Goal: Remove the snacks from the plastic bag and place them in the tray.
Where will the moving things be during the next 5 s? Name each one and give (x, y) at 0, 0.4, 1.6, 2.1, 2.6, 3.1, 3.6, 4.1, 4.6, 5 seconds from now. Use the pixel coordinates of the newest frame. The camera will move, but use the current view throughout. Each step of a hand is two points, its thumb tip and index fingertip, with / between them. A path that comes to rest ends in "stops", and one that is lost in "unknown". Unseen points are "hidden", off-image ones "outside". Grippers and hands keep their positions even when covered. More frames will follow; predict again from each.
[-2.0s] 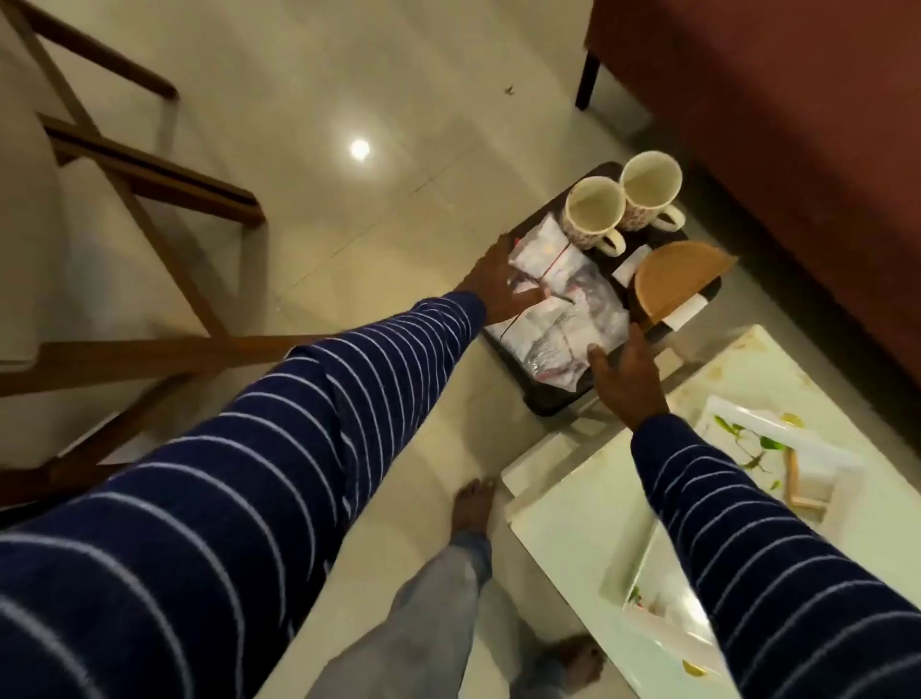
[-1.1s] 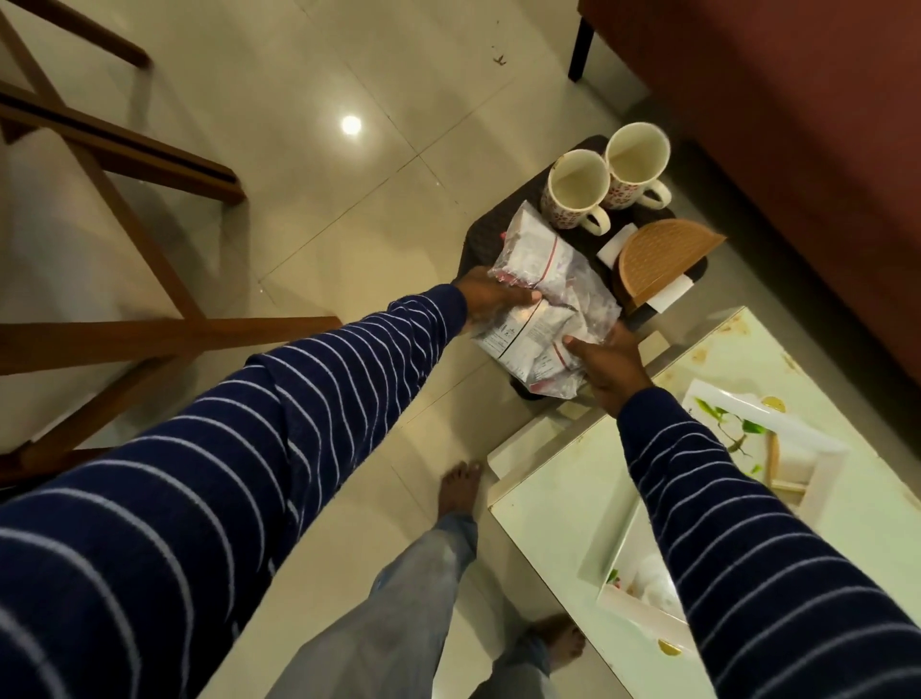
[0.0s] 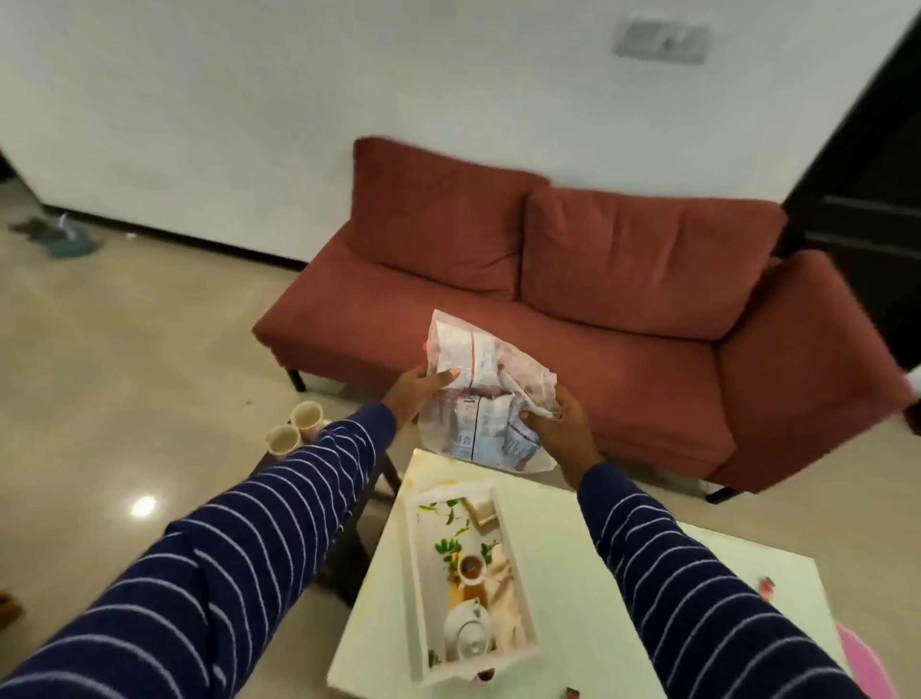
clear plastic zip bag with red seal: (486, 395) (709, 375) (746, 390) (796, 428) (795, 380) (871, 399) (917, 370) (890, 354) (809, 317) (908, 330)
salted peanuts packet: hidden hidden hidden hidden hidden (893, 446) outside outside (823, 386) (906, 409)
left hand: (454, 375)/(455, 377) (669, 291)/(671, 321) (804, 225)/(776, 255) (917, 243)/(840, 201) (917, 389)/(901, 336) (816, 211)/(756, 169) (911, 185)/(915, 173) outside (853, 40)/(815, 25) outside/(875, 70)
right hand: (519, 414)/(525, 388) (757, 406)/(758, 374) (820, 406)/(833, 402) outside/(848, 309) (817, 303)/(818, 312) (915, 259)/(908, 277) outside outside outside outside

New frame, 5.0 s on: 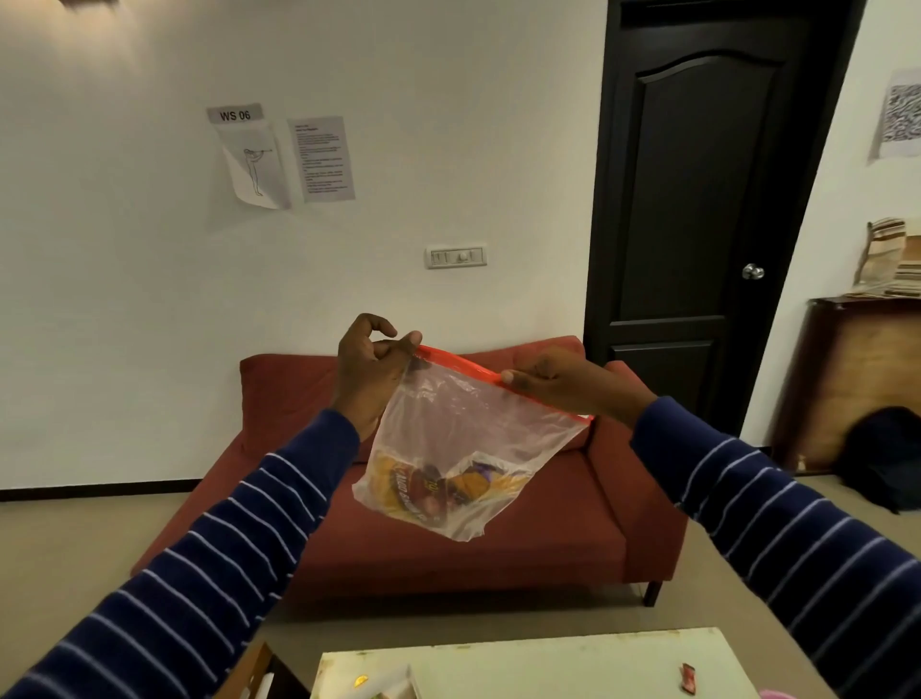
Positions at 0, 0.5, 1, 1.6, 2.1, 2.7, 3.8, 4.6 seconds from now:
clear plastic zip bag with red seal: (458, 440) (502, 496) (505, 484) (503, 499) (479, 536) (459, 564) outside outside
red and yellow aloo bhujia packet: hidden hidden hidden hidden hidden hidden (390, 532) outside
salted peanuts packet: (482, 480) (538, 533) hidden hidden hidden hidden hidden hidden
left hand: (412, 333)/(393, 335) (438, 362)/(399, 376) (453, 432)/(432, 403) (446, 444)/(467, 439) (458, 458)/(461, 451) (430, 505)/(431, 479) outside/(328, 659) outside
right hand: (502, 379)/(527, 403) (475, 417)/(493, 412) (490, 390)/(502, 395) (472, 406)/(475, 401) (488, 499)/(482, 501) (456, 545)/(465, 549) (400, 505)/(399, 523) outside

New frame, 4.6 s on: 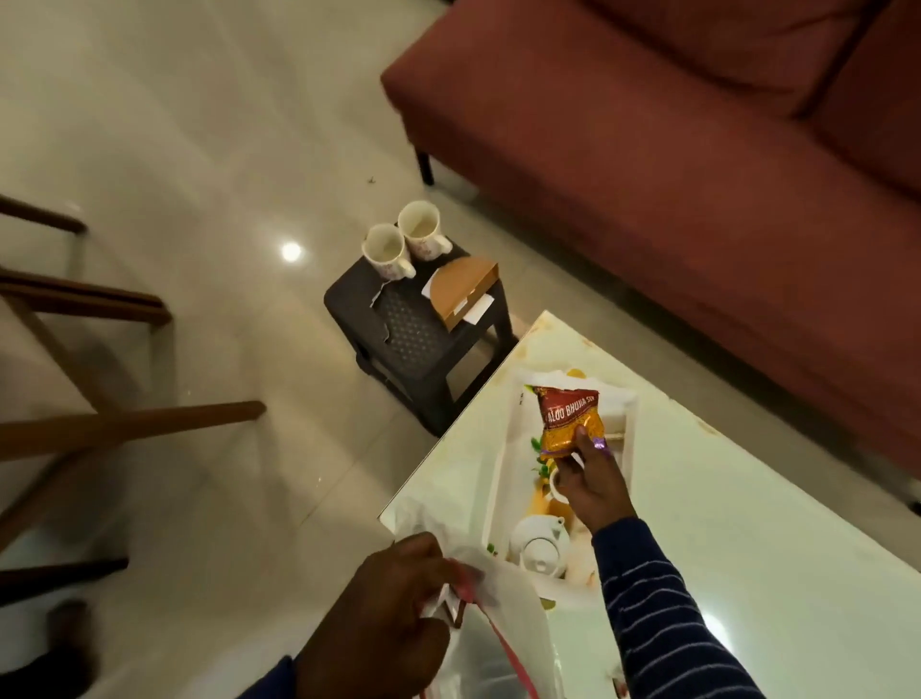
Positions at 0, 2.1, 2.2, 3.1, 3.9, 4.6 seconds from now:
clear plastic zip bag with red seal: (489, 620) outside outside outside (550, 594) (484, 587)
red and yellow aloo bhujia packet: (570, 421) (541, 406) stops
red and yellow aloo bhujia packet: hidden hidden (544, 596) (610, 670) (662, 470) (617, 432)
left hand: (432, 619)/(487, 576) (556, 669)/(552, 565) (550, 656)/(545, 550) (592, 656)/(576, 615) (527, 582)/(515, 547) (489, 606)/(498, 552)

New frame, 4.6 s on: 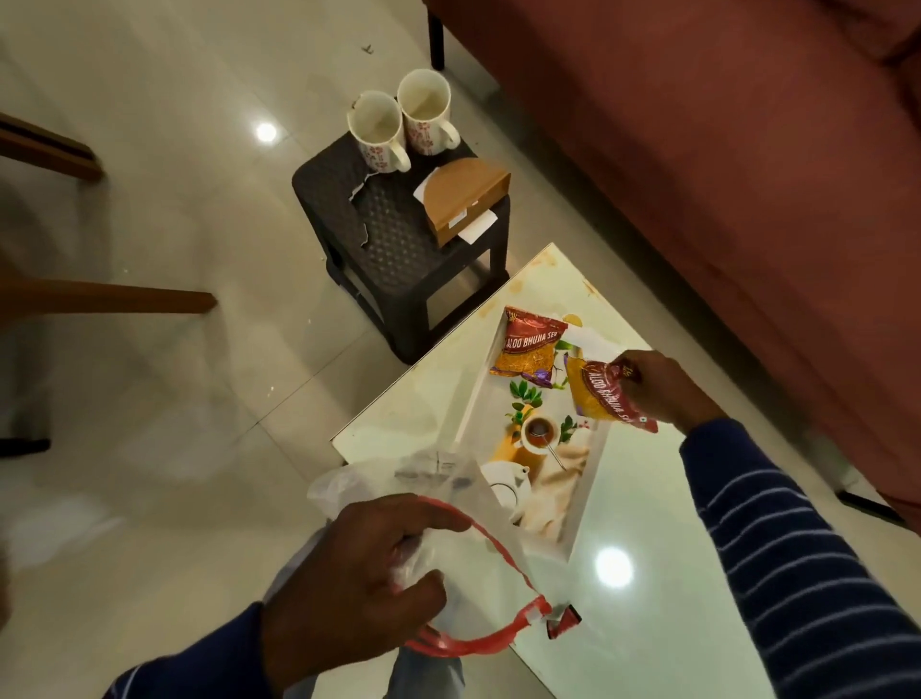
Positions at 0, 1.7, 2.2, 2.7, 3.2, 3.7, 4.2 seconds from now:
clear plastic zip bag with red seal: (449, 555) hidden (570, 644) (514, 592) (502, 626) (474, 616) (463, 567)
red and yellow aloo bhujia packet: (610, 392) (586, 353) stops
salted peanuts packet: hidden hidden hidden hidden (637, 561) (594, 484) (552, 410)

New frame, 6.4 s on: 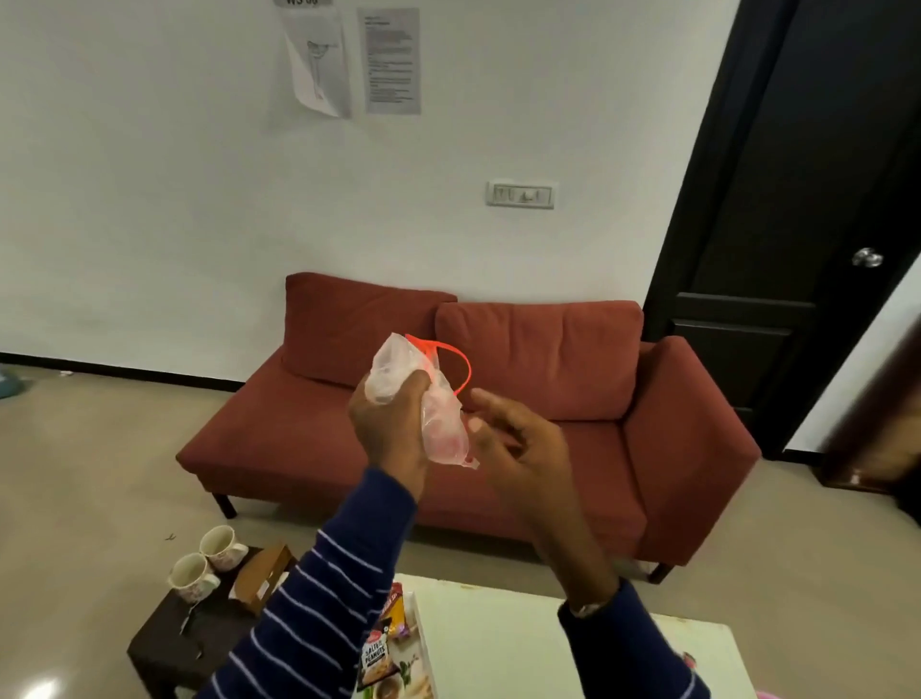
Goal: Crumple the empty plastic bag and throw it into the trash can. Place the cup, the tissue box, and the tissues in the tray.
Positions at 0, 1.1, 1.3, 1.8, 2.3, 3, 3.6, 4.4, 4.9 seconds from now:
clear plastic zip bag with red seal: (424, 396) (832, 515) outside outside outside outside outside hidden hidden
left hand: (425, 377)/(402, 361) (855, 473)/(856, 512) outside outside outside outside outside (638, 695)/(560, 637) outside
right hand: (468, 420)/(465, 387) (890, 515)/(818, 488) outside outside outside outside outside (725, 667)/(720, 612) (587, 693)/(584, 616)

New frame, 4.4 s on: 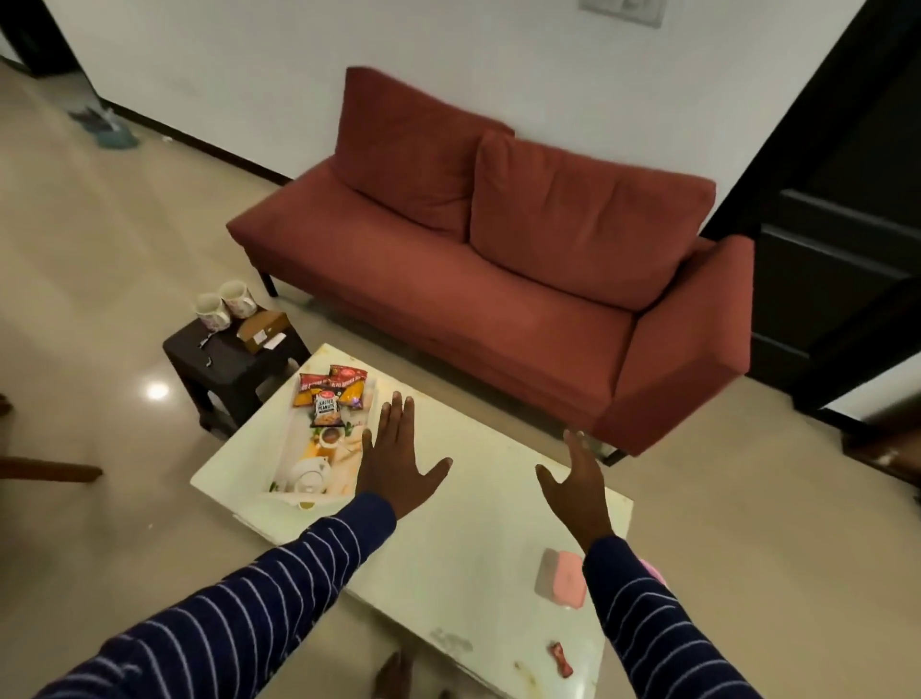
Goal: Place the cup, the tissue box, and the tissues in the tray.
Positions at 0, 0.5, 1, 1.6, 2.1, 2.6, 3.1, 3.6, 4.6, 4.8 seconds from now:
white mug with red floral pattern: (213, 311) (213, 311) (213, 311) (213, 311) (213, 311) (213, 311) (208, 310) (220, 377) (328, 474) (335, 474)
left hand: (447, 455)/(404, 398) (327, 453)/(274, 397) (189, 393)/(158, 347) (134, 350)/(111, 315) (149, 315)/(141, 300) (187, 317)/(184, 294) (204, 314)/(198, 299) (221, 380)/(218, 356) (325, 481)/(323, 452) (332, 482)/(328, 454)
right hand: (539, 473)/(565, 441) (406, 439)/(436, 395) (283, 375)/(318, 340) (225, 314)/(251, 287) (202, 292)/(219, 282) (214, 312)/(223, 311) (213, 312)/(213, 319) (236, 378)/(234, 380) (348, 473)/(348, 473) (353, 472)/(352, 470)

